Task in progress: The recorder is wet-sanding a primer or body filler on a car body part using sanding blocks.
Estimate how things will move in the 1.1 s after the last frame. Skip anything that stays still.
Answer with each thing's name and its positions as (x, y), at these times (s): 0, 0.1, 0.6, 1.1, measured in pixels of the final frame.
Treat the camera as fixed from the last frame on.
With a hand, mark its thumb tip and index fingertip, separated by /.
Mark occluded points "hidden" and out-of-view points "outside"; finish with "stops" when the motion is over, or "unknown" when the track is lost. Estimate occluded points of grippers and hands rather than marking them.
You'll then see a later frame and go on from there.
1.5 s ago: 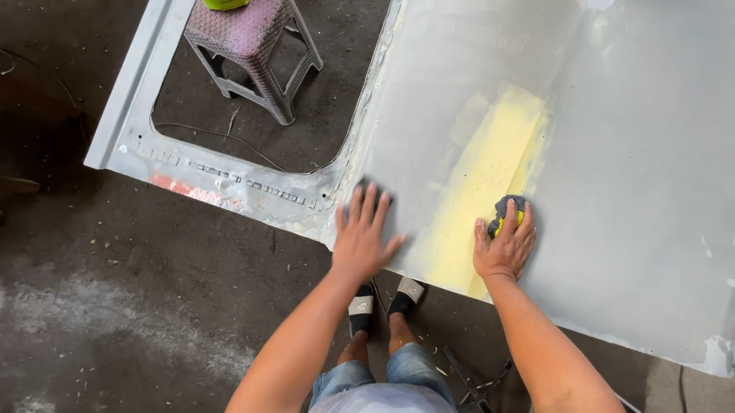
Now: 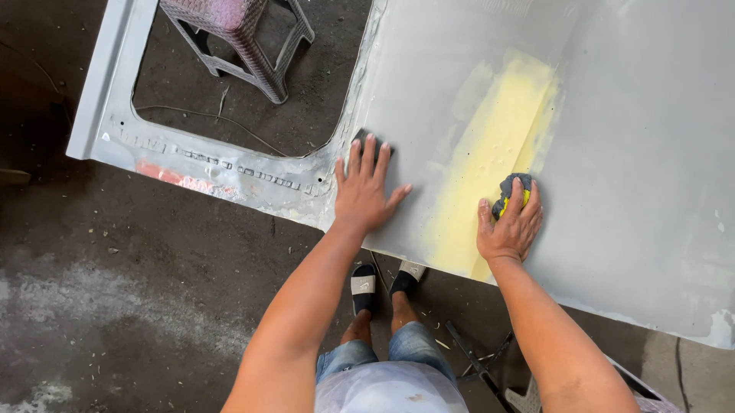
black sanding block: (372, 148) (372, 163) (424, 155) (450, 162)
left hand: (408, 187)/(384, 143) (407, 204)/(383, 160) (453, 209)/(438, 161) (475, 214)/(462, 168)

